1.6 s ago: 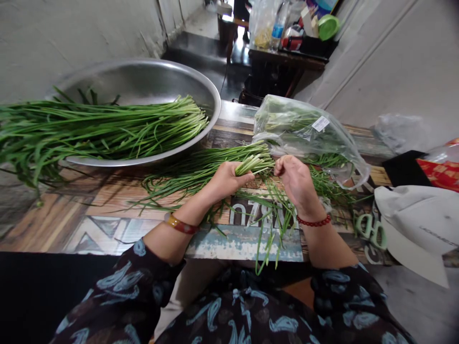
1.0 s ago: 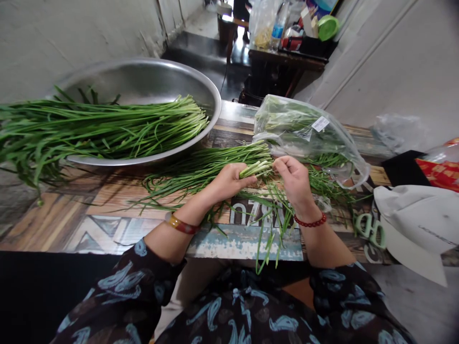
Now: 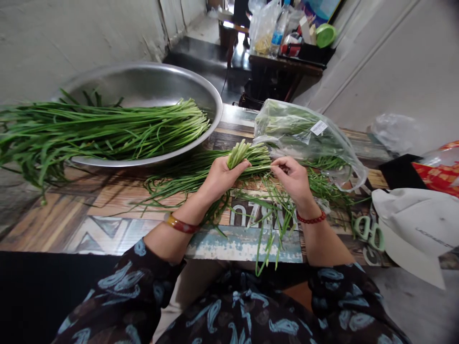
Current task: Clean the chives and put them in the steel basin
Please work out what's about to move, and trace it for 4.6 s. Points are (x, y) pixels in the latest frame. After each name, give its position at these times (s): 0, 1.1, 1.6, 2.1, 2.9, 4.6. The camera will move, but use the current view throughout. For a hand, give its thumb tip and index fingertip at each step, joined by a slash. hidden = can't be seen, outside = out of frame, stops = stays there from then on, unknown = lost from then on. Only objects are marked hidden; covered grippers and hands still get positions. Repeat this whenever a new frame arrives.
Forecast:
left hand: (250, 163)/(249, 167) (252, 176)/(248, 180) (251, 176)/(248, 180) (251, 177)/(248, 182) (251, 177)/(248, 181) (233, 120)/(240, 141)
right hand: (272, 167)/(271, 168) (268, 171)/(270, 152) (281, 167)/(272, 166) (261, 173)/(261, 177) (272, 169)/(273, 172) unknown

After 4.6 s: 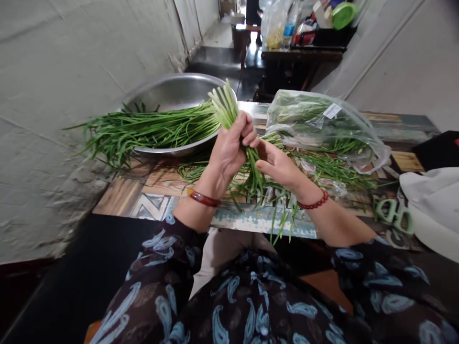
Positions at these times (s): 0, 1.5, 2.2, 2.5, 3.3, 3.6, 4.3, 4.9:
bunch of green chives: (240, 141) hidden (172, 122) (179, 125) hidden hidden hidden hidden

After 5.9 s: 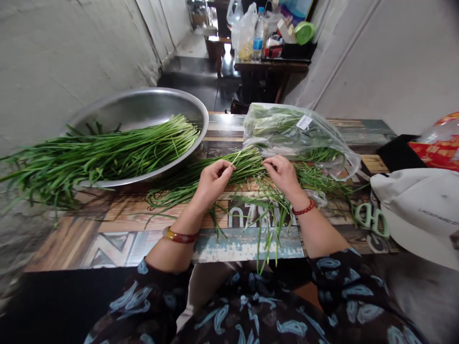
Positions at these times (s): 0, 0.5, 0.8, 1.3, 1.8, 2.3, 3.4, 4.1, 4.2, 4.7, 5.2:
bunch of green chives: (217, 182) (214, 181) (218, 182) (225, 184) (227, 186) (227, 187) (218, 183) (213, 178) (214, 178) (217, 180) (223, 184)
left hand: (233, 168)/(235, 172) (232, 165)/(234, 168) (238, 170)/(241, 170) (242, 178)/(238, 187) (245, 182)/(239, 190) (244, 181)/(238, 188) (236, 171)/(233, 181) (233, 164)/(229, 169) (232, 162)/(231, 169) (236, 170)/(237, 169) (241, 178)/(237, 186)
right hand: (266, 163)/(262, 167) (263, 166)/(262, 167) (263, 165)/(262, 170) (272, 157)/(266, 163) (246, 180)/(245, 183) (266, 163)/(263, 169) (280, 154)/(276, 167) (256, 168)/(252, 166) (254, 169)/(251, 167) (252, 170)/(252, 174) (267, 159)/(262, 165)

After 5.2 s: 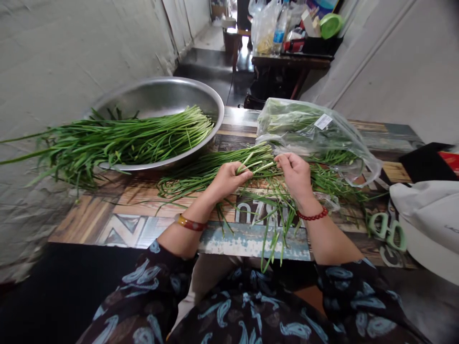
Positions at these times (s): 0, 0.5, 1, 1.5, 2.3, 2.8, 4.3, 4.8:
left hand: (251, 173)/(247, 181) (252, 174)/(248, 180) (252, 173)/(246, 182) (252, 175)/(247, 181) (254, 178)/(254, 184) (246, 179)/(247, 183) (244, 161)/(243, 171) (248, 166)/(252, 166)
right hand: (280, 156)/(273, 162) (258, 172)/(257, 173) (260, 172)/(261, 175) (295, 153)/(293, 164) (267, 167)/(267, 176) (264, 169)/(266, 176) (279, 168)/(276, 170) (272, 168)/(269, 170)

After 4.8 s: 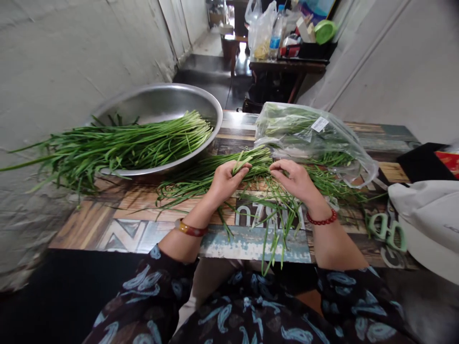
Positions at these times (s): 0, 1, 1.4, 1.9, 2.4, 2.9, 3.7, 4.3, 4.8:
bunch of green chives: (230, 177) (235, 183) (237, 183) (224, 176) (207, 168) (224, 172) (238, 178) (222, 168) (227, 172)
loose chive leaf scraps: (280, 220) (280, 220) (280, 220) (280, 220) (280, 220) (280, 220) (280, 220) (283, 215) (323, 189)
left hand: (247, 169)/(251, 168) (257, 180)/(253, 189) (261, 182)/(254, 189) (237, 154)/(239, 165) (219, 151)/(222, 151) (239, 157)/(238, 168) (254, 176)/(248, 184) (236, 158)/(228, 171) (243, 166)/(233, 176)
right hand: (271, 171)/(269, 173) (280, 160)/(275, 170) (261, 175)/(260, 180) (275, 162)/(269, 161) (269, 172)/(261, 168) (287, 168)/(278, 169) (271, 168)/(267, 170) (225, 255)/(218, 228) (285, 182)/(279, 177)

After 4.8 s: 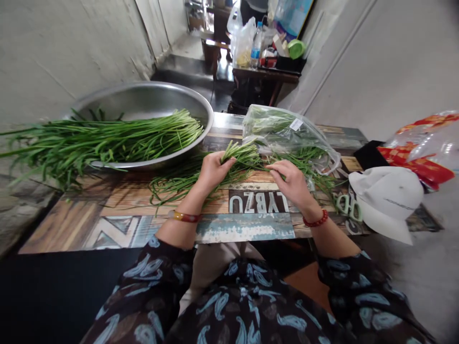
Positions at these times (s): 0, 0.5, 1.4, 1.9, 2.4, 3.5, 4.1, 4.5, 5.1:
bunch of green chives: (220, 166) (229, 176) stops
left hand: (235, 160)/(226, 170) (248, 177)/(241, 183) (251, 171)/(246, 178) (251, 174)/(243, 179) stops
right hand: (271, 173)/(265, 170) (250, 163)/(248, 165) (252, 164)/(254, 161) (245, 169)/(245, 173) (273, 149)/(268, 161) (253, 162)/(254, 169) (256, 164)/(253, 168) (254, 167)/(253, 171) (261, 164)/(259, 169)

